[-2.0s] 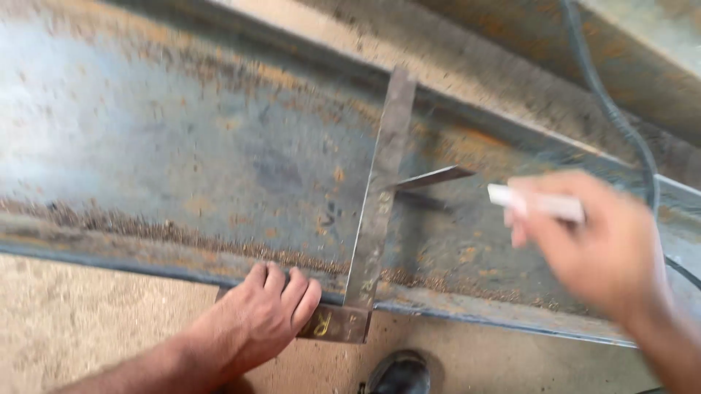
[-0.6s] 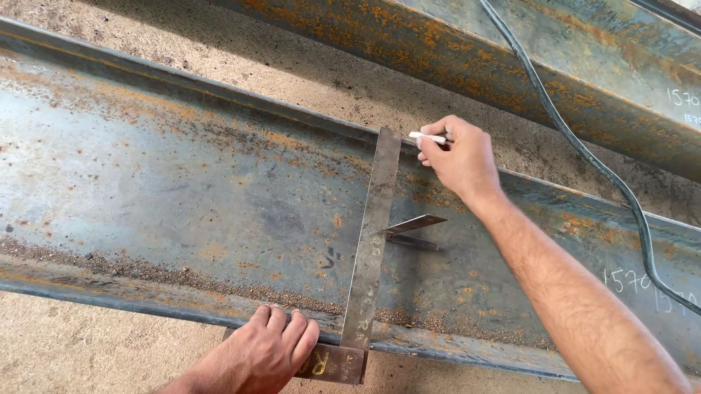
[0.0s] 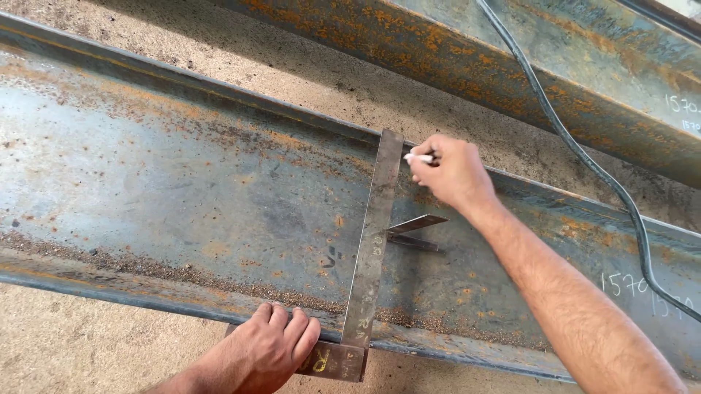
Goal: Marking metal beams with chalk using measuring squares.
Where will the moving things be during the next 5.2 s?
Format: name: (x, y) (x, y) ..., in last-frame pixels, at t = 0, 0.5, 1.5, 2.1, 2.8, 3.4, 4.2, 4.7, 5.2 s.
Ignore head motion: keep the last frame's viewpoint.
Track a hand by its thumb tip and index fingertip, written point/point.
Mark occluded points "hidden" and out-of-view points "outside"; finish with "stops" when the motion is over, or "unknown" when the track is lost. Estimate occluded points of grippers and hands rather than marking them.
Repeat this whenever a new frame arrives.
large steel try square: (367, 268) (366, 273) (220, 187) (227, 241) stops
small try square marked KAMAL: (411, 227) (411, 227) (394, 228) (379, 245) outside outside (334, 366) stops
white chalk stick: (419, 159) (447, 191) (394, 256) (389, 288) (530, 381) outside outside outside outside
left hand: (295, 353)/(307, 316) (296, 352)/(326, 318) (146, 260)/(148, 232) (338, 298)/(344, 257) outside/(362, 382) outside/(365, 374) (320, 381)/(325, 358) stops
right hand: (412, 164)/(415, 165) (448, 175)/(446, 179) (377, 264)/(377, 251) (348, 284)/(335, 274) (539, 374)/(519, 347) outside outside outside outside

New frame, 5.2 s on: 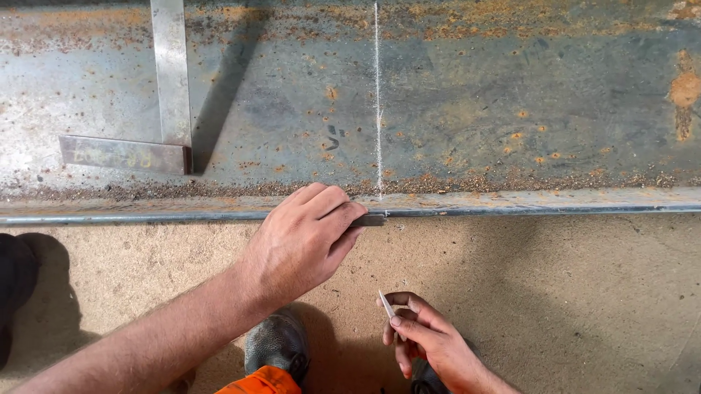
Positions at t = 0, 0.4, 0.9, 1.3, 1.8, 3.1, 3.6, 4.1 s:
small try square marked KAMAL: (371, 220) (370, 219) (372, 221) (372, 220) (374, 220) outside outside outside
white chalk stick: (390, 311) (391, 267) (387, 233) (388, 233) (413, 248) outside outside outside
left hand: (359, 235)/(359, 215) (359, 236)/(360, 214) (357, 237)/(360, 215) (356, 239)/(362, 214) (361, 238)/(363, 215) outside outside outside
right hand: (398, 317)/(383, 306) (403, 283)/(390, 278) (383, 239)/(381, 240) (381, 237)/(384, 248) (418, 264)/(408, 249) outside outside outside

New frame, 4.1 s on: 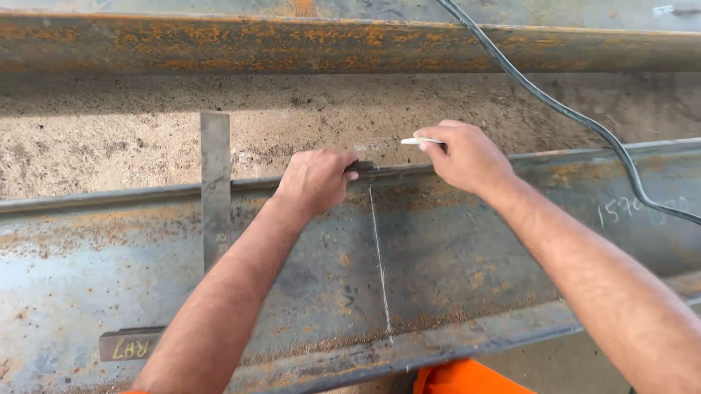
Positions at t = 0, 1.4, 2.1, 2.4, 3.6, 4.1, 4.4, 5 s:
small try square marked KAMAL: (361, 166) (357, 227) (358, 224) (359, 222) (362, 235) stops
white chalk stick: (421, 141) (396, 179) (396, 181) (396, 187) (367, 215) (366, 218) (379, 208) (363, 223)
left hand: (355, 173)/(350, 165) (344, 245)/(345, 236) (343, 248)/(347, 232) (345, 248)/(348, 227) (350, 255)/(354, 240) stops
right hand: (423, 145)/(417, 136) (405, 186)/(399, 171) (402, 189)/(396, 173) (404, 194)/(398, 181) (367, 219)/(370, 223) (365, 222)/(368, 226) (382, 213)/(377, 218) (367, 225)/(374, 232)

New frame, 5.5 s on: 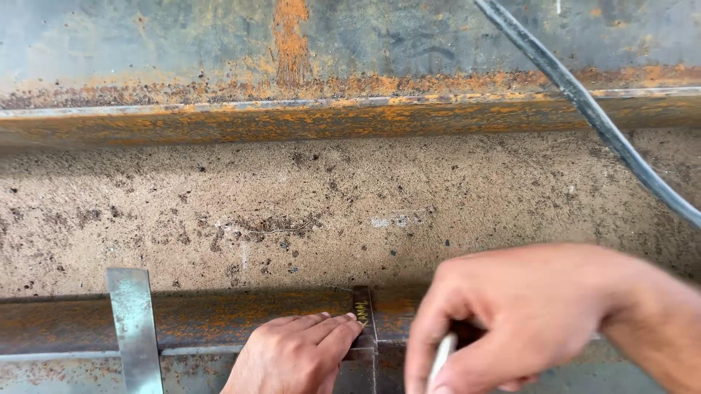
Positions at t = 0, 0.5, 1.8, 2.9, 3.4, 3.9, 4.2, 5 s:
large steel try square: (137, 350) (137, 350) (137, 350) hidden hidden hidden hidden outside
small try square marked KAMAL: (363, 320) (359, 324) (288, 257) hidden hidden hidden outside outside
white chalk stick: (442, 359) (372, 273) (488, 238) hidden hidden hidden hidden outside
long dark electrical cable: (592, 109) (592, 109) (592, 109) (529, 168) outside outside stops
left hand: (335, 351)/(352, 325) (336, 357)/(347, 332) (281, 281)/(279, 254) unknown
right hand: (432, 375)/(425, 376) (376, 285)/(383, 293) (479, 249)/(465, 240) (573, 193)/(611, 165) unknown

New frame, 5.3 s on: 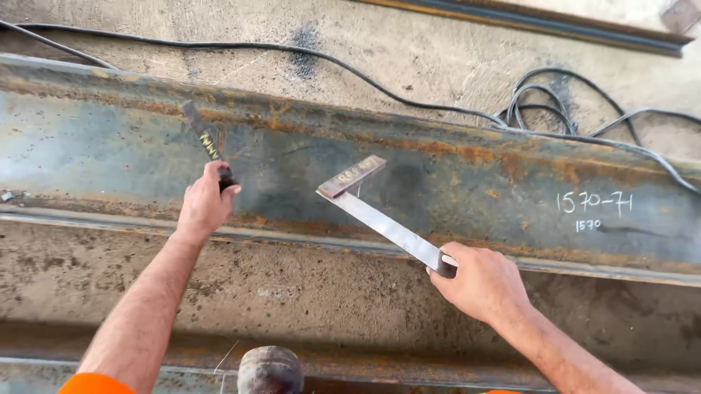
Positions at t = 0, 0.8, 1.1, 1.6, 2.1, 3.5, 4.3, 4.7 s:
large steel try square: (372, 219) (264, 153) (212, 163) (245, 240) (268, 241) (280, 248) (268, 248) (269, 250)
small try square marked KAMAL: (211, 150) (210, 129) stops
white chalk stick: (449, 260) (379, 259) (381, 209) (401, 220) (423, 233) (312, 244) (306, 237) (303, 237)
left hand: (239, 185)/(225, 163) (288, 189)/(268, 198) (198, 167)/(178, 198) (271, 233)/(246, 238) (301, 238)/(279, 240) (265, 240)/(267, 230) (254, 236)/(257, 232) (249, 239)/(252, 237)
right hand: (431, 272)/(442, 268) (344, 274)/(362, 262) (370, 211)/(382, 214) (399, 224)/(413, 226) (410, 237)/(414, 234) (309, 247)/(310, 242) (299, 241)/(306, 239) (298, 240)/(307, 240)

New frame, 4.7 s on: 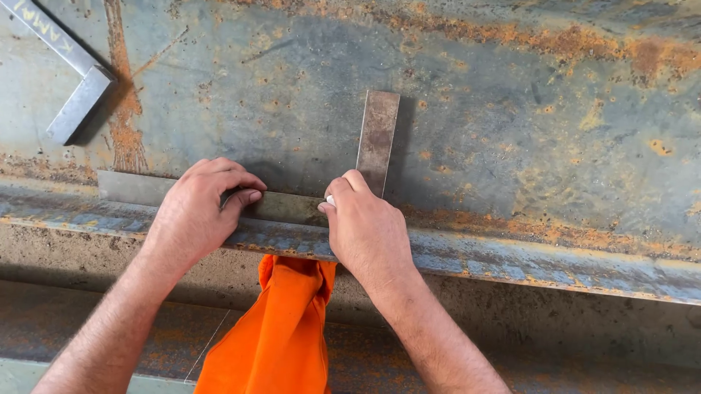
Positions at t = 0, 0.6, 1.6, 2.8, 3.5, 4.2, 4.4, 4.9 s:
large steel try square: (283, 208) (287, 199) (293, 203) (294, 202) (290, 198) (277, 214) (265, 230) (293, 76)
white chalk stick: (331, 200) (421, 154) (423, 117) (430, 115) (395, 228) (480, 211) (466, 216) hidden
left hand: (252, 197)/(257, 190) (294, 246)/(258, 173) (277, 259)/(276, 179) (280, 259)/(280, 179) (286, 250)/(282, 172) (294, 255)/(267, 195) (260, 239)/(240, 197) (292, 105)/(291, 47)
right hand: (324, 207)/(336, 205) (396, 158)/(390, 154) (417, 122)/(422, 112) (430, 126)/(434, 115) (393, 232)/(396, 232) (489, 185)/(480, 165) (447, 219)/(437, 172) (357, 155)/(394, 159)

